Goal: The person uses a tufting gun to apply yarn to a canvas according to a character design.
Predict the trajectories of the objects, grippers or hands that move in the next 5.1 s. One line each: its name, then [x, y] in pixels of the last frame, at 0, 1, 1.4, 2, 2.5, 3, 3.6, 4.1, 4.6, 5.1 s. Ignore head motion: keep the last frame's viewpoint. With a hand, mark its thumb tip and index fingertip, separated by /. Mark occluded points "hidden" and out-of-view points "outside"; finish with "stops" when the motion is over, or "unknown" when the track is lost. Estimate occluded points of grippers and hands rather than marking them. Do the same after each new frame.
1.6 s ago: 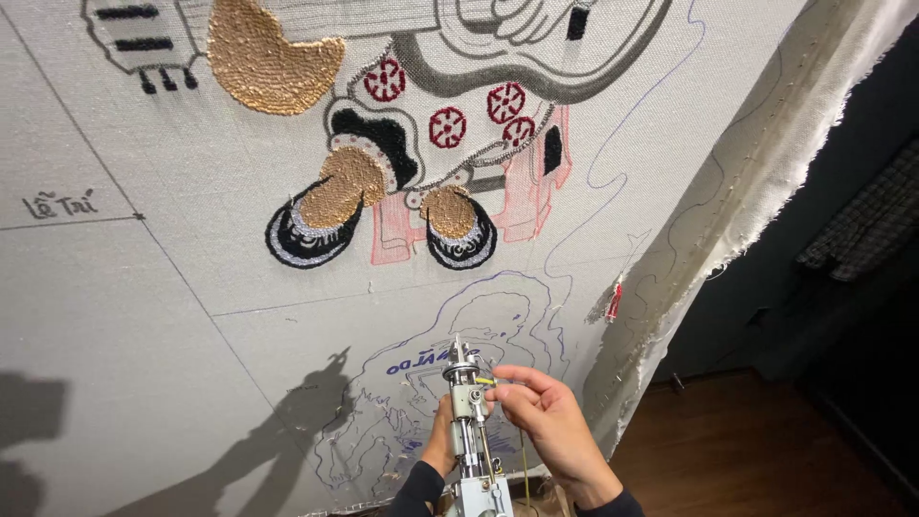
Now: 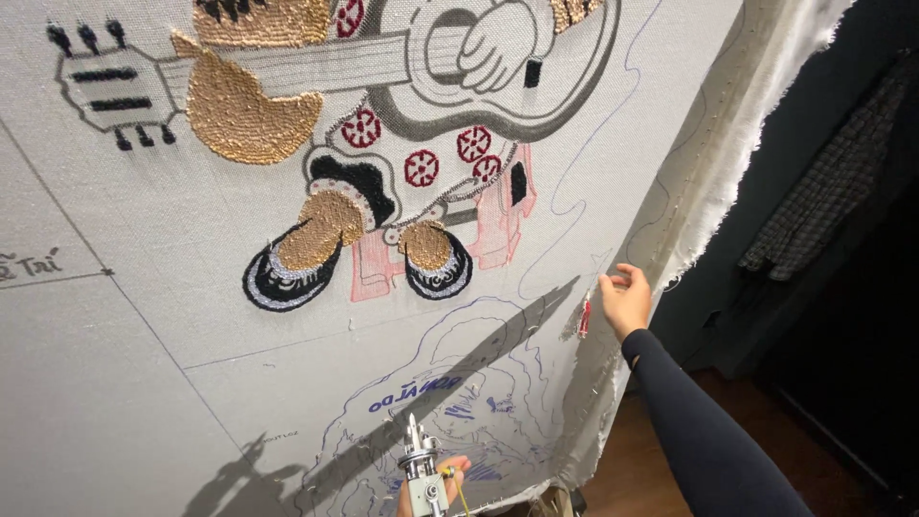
silver and blue tufting gun: [427, 491] [437, 507] [451, 515] [449, 513] [451, 516] [446, 511] [439, 516] [436, 511] [441, 511] [446, 512]
yellow yarn strand: [454, 481] [465, 484] [473, 466] [467, 456] [469, 457] [464, 450] [454, 447] [437, 431] [435, 428] [433, 424]
wire threader with red tassel: [584, 316] [596, 290] [522, 348] [379, 458] [369, 475] [362, 455] [354, 434] [376, 400] [373, 396] [383, 408]
left hand: [452, 475]/[454, 459] [442, 467]/[463, 452] [467, 464]/[468, 440] outside/[471, 513] [444, 454]/[462, 442] [457, 456]/[454, 433] [433, 439]/[450, 422] [457, 441]/[453, 412] [457, 445]/[455, 426] [446, 444]/[453, 429]
right hand: [599, 277]/[614, 269] [601, 237]/[605, 241] [450, 396]/[438, 387] [417, 410]/[400, 408] [420, 408]/[394, 391] [408, 415]/[399, 409] [440, 400]/[433, 389] [457, 429]/[456, 413] [449, 440]/[451, 423] [451, 424]/[451, 418]

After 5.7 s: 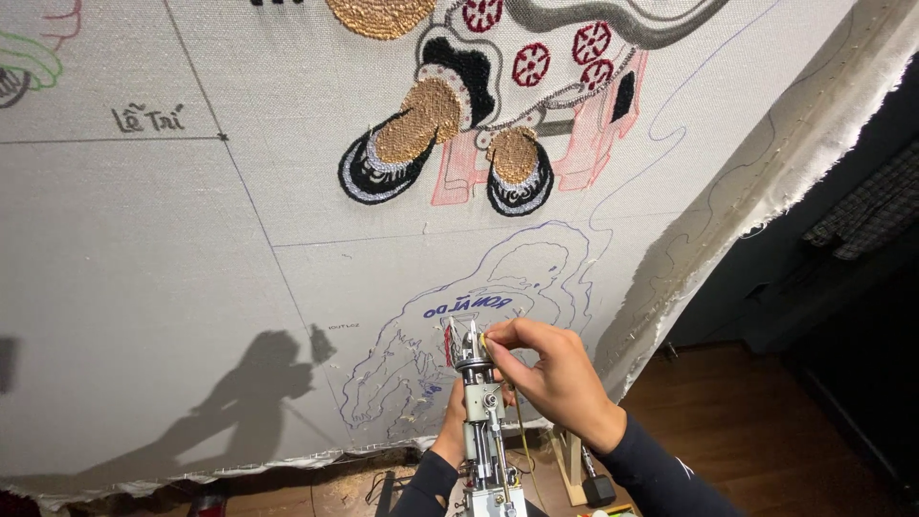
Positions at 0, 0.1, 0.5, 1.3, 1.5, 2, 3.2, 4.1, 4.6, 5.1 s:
silver and blue tufting gun: [487, 448] [487, 448] [495, 447] [502, 451] [497, 454] [509, 450] [505, 446] stops
yellow yarn strand: [513, 391] [508, 380] [511, 373] [515, 363] [515, 359] [532, 374] [527, 367] [525, 365] stops
wire threader with red tassel: [448, 342] [451, 340] [441, 373] [531, 370] [604, 384] [567, 434] [618, 451] [620, 464] [600, 460] [597, 464]
left hand: [483, 379]/[504, 376] [486, 380]/[505, 377] [513, 397]/[506, 381] [517, 389]/[526, 378] [524, 392]/[526, 380] [505, 364]/[526, 376] [516, 361]/[530, 368] [544, 390]/[533, 375] [538, 386]/[529, 370] [535, 382]/[526, 367]
right hand: [492, 348]/[492, 338] [490, 344]/[488, 334] [487, 334]/[468, 318] [526, 344]/[517, 347] [579, 356]/[581, 360] [567, 380]/[563, 384] [566, 392]/[565, 398] [569, 397]/[566, 402] [571, 415]/[563, 405] [558, 394]/[557, 401]

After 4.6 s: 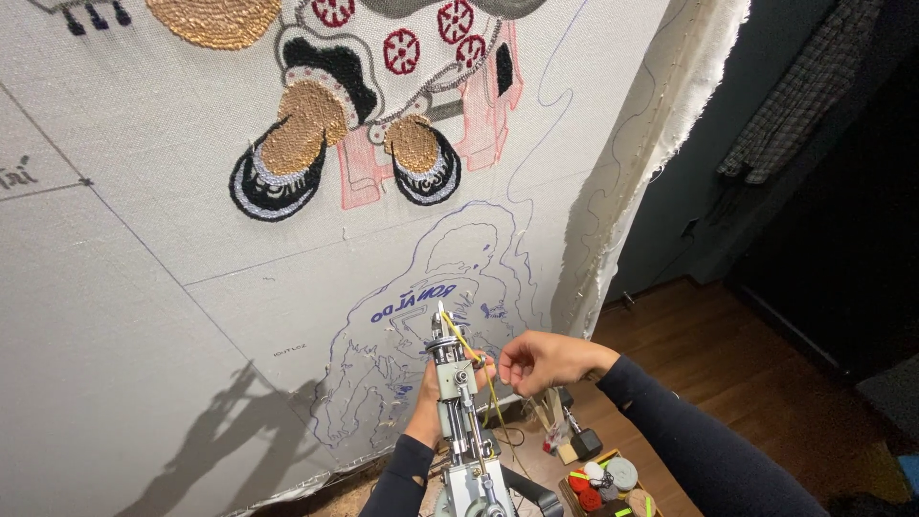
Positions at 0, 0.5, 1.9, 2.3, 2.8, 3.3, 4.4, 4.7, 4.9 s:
silver and blue tufting gun: [465, 438] [461, 437] [439, 439] [441, 432] [444, 427] [450, 424] [407, 434] [439, 433] [454, 424]
yellow yarn strand: [472, 355] [467, 353] [447, 365] [450, 356] [453, 356] [457, 354] [407, 368] [440, 360] [444, 347]
wire threader with red tassel: [554, 432] [551, 436] [572, 354] hidden hidden hidden hidden [563, 219] [563, 219]
left hand: [487, 374]/[476, 360] [483, 370]/[472, 357] [464, 376]/[454, 366] [457, 370]/[451, 360] [461, 365]/[453, 363] [443, 359]/[453, 360] [414, 379]/[415, 379] [438, 381]/[425, 374] [423, 386]/[410, 382]
right hand: [521, 395]/[511, 387] [504, 378]/[505, 385] [541, 279]/[529, 270] [486, 295]/[478, 294] [478, 306]/[471, 299] [487, 299]/[475, 308] [508, 213]/[510, 209] [463, 378]/[445, 368] [476, 364]/[468, 381]

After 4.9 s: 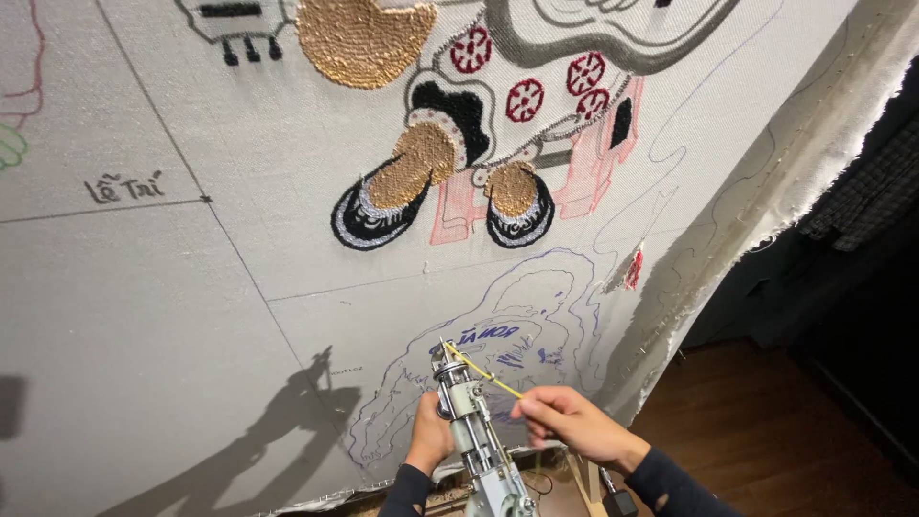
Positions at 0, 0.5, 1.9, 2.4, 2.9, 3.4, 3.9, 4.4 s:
silver and blue tufting gun: [484, 452] [580, 416] [614, 307] [667, 250] [764, 129] [855, 83] [889, 82] [901, 75]
yellow yarn strand: [495, 381] [563, 347] [493, 256] [507, 208] [554, 80] [708, 198] [685, 153] [676, 134]
left hand: [457, 408]/[445, 402] [499, 376]/[495, 390] [526, 301]/[525, 304] [558, 242]/[549, 244] [626, 144]/[622, 150] [686, 79]/[669, 97] [679, 59]/[675, 81] [689, 64]/[683, 92]
right hand: [527, 403]/[516, 420] [700, 417]/[687, 424] unknown

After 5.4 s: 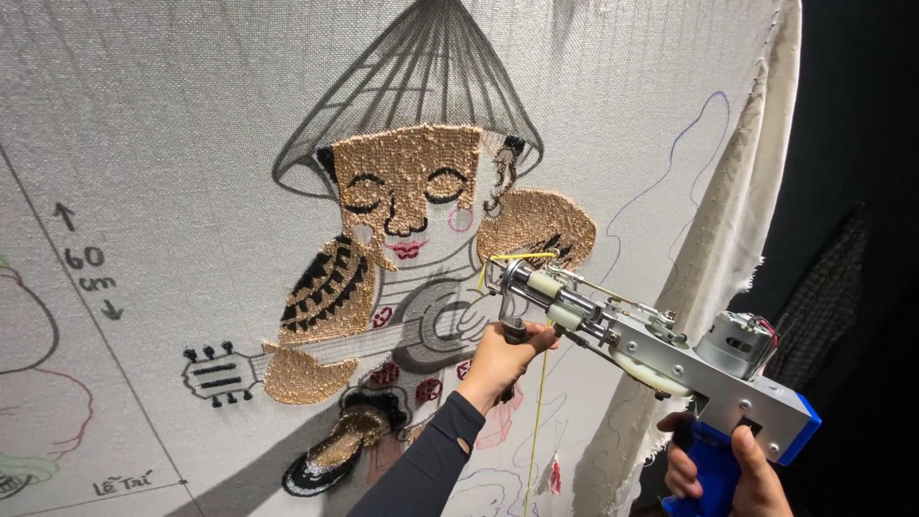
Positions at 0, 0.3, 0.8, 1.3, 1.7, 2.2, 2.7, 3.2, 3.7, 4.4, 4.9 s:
silver and blue tufting gun: [653, 356] [653, 352] [660, 339] [664, 333] [670, 329] [666, 337] [664, 344] [666, 349] [665, 352] [661, 362] [664, 363]
yellow yarn strand: [543, 381] [541, 379] [544, 372] [548, 366] [552, 361] [552, 367] [554, 369] [561, 375] [559, 376] [552, 386] [555, 388]
left hand: [552, 336]/[550, 339] [553, 331]/[551, 336] [555, 315]/[551, 320] [562, 309]/[559, 309] [565, 308]/[562, 311] [562, 316]/[563, 317] [551, 321]/[558, 322] [560, 328]/[564, 327] [563, 330]/[565, 329] [561, 340]/[566, 341] [564, 338]/[567, 340]
right hand: [741, 427]/[670, 427] [741, 421]/[668, 422] [747, 407]/[665, 402] [754, 397]/[670, 404] [759, 395]/[675, 402] [756, 406]/[672, 413] [755, 419]/[663, 414] [754, 421]/[665, 420] [751, 420]/[666, 418] [742, 429]/[660, 429] [748, 436]/[664, 432]

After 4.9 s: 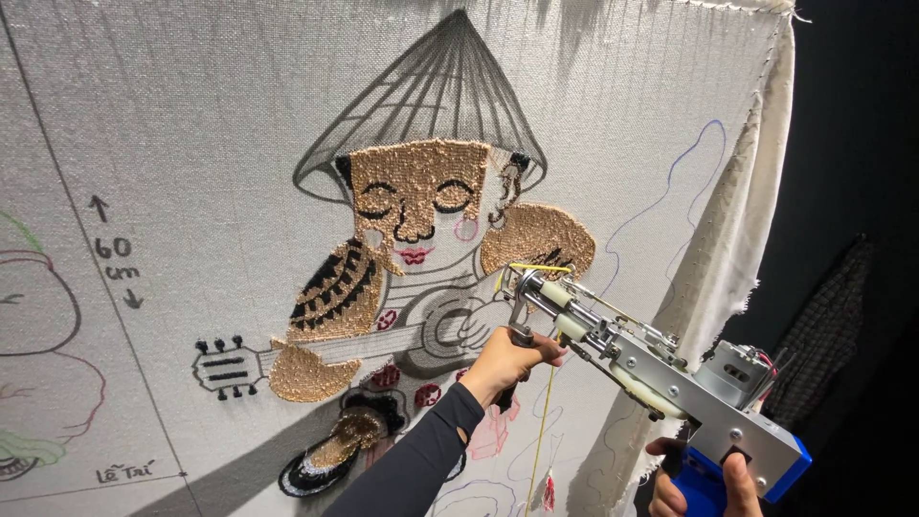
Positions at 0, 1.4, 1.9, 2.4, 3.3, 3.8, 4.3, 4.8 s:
silver and blue tufting gun: [655, 378] [656, 382] [660, 383] [661, 388] [671, 377] [674, 365] [675, 348] [676, 342]
yellow yarn strand: [547, 399] [546, 406] [543, 405] [544, 409] [559, 397] [545, 393] [547, 379] [555, 375]
left hand: [557, 350]/[561, 352] [558, 358]/[556, 357] [558, 355]/[556, 354] [560, 356]/[557, 355] [574, 357]/[567, 332] [574, 339]/[570, 336] [575, 320]/[572, 327] [576, 315]/[573, 321]
right hand: [735, 453]/[654, 447] [740, 466]/[656, 456] [741, 457]/[658, 451] [740, 463]/[660, 456] [744, 458]/[675, 456] [736, 439]/[686, 430] [734, 420]/[684, 417] [739, 408]/[686, 405]

